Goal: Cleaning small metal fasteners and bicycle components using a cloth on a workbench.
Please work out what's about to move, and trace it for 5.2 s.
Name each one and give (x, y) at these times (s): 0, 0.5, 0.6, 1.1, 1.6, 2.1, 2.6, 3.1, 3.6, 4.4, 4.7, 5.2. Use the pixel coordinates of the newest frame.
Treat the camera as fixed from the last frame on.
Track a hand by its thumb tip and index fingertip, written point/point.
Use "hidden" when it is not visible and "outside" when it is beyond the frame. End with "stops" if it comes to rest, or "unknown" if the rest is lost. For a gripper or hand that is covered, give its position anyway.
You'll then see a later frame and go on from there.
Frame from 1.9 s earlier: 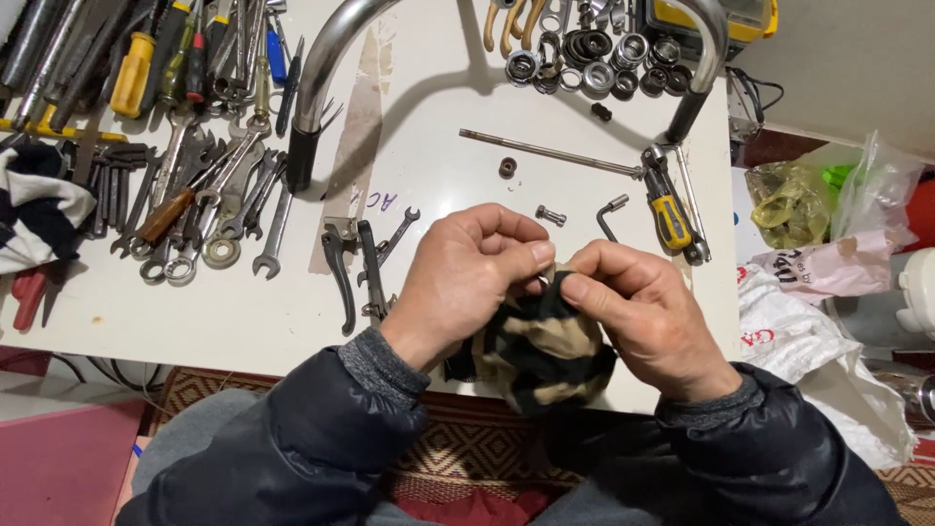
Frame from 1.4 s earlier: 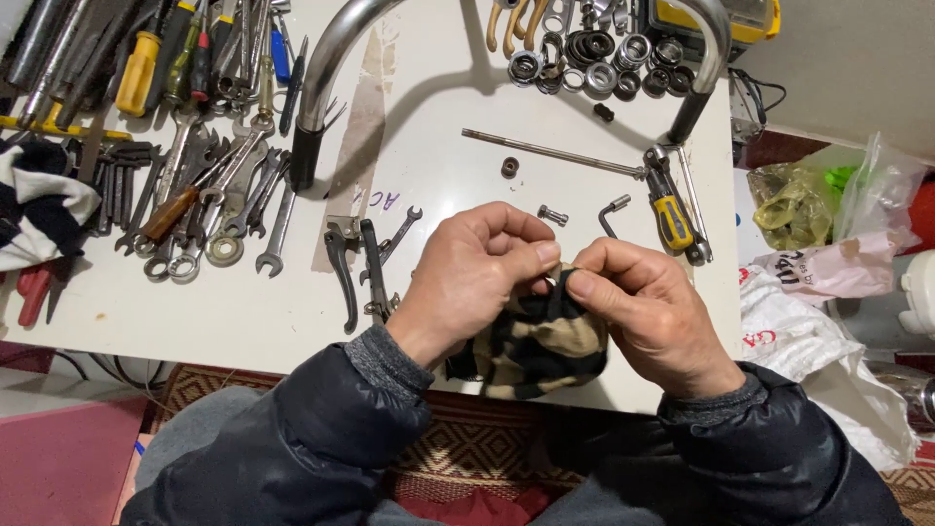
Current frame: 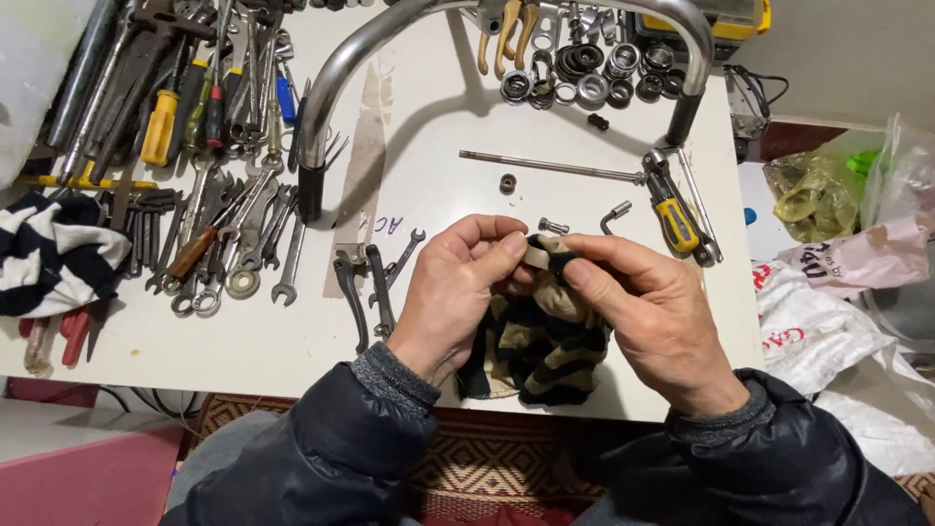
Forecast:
black and tan striped cloth: (546, 330) (555, 326) (552, 328) (574, 339) (562, 341) (560, 341) (557, 333) (551, 335) (574, 344) (569, 313) stops
small metal clamp band: (536, 257) (566, 260) (561, 264) (577, 272) (571, 270) (565, 267) (541, 238) (507, 257) (530, 248) (565, 234) (565, 232) (568, 239)
left hand: (516, 238)/(519, 230) (552, 266)/(555, 262) (551, 265)/(555, 262) (574, 285)/(572, 289) (561, 291)/(568, 291) (551, 282)/(559, 285) (531, 250)/(537, 255) (503, 276)/(514, 274) (558, 257)/(569, 248) (562, 246)/(567, 244) (561, 244)/(566, 242) (570, 257)/(560, 228)
right hand: (575, 267)/(560, 249) (600, 252)/(591, 234) (587, 266)/(579, 246) (592, 285)/(575, 270) (586, 279)/(578, 266) (582, 275)/(568, 259) (597, 265)/(594, 244) (600, 266)/(583, 241) (599, 253)/(585, 230) (582, 234)/(577, 215) (580, 237)/(571, 218) (582, 245)/(577, 224)

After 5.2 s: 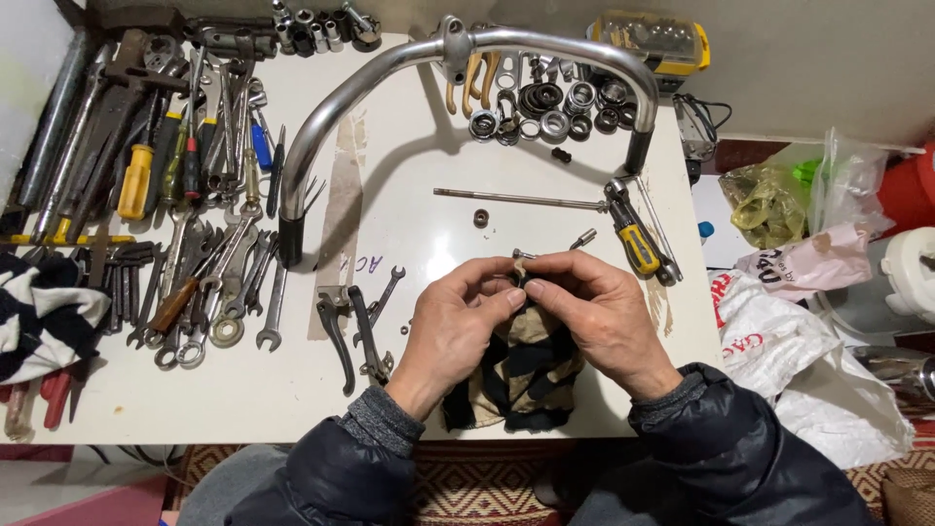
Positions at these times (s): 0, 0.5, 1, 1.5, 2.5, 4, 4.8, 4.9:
right hand: (531, 287)/(525, 268) (532, 285)/(528, 275) (541, 283)/(550, 261) (541, 290)/(550, 264) (539, 290)/(539, 281) (543, 285)/(542, 269) (541, 273)/(528, 282) (545, 272)/(531, 283)

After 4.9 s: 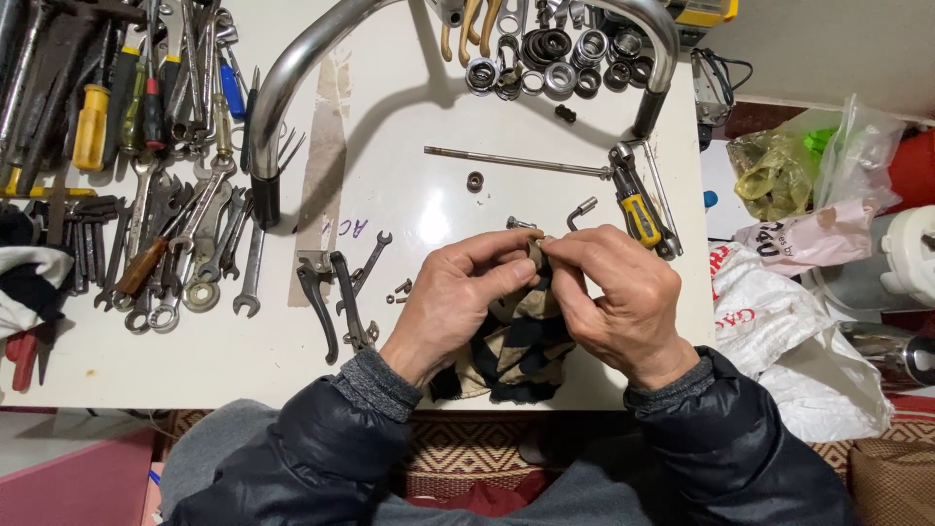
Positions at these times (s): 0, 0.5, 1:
left hand: (532, 266)/(531, 232) (526, 255)/(532, 231) (520, 258)/(537, 250)
right hand: (559, 243)/(543, 255) (567, 243)/(554, 227) (549, 263)/(536, 248)

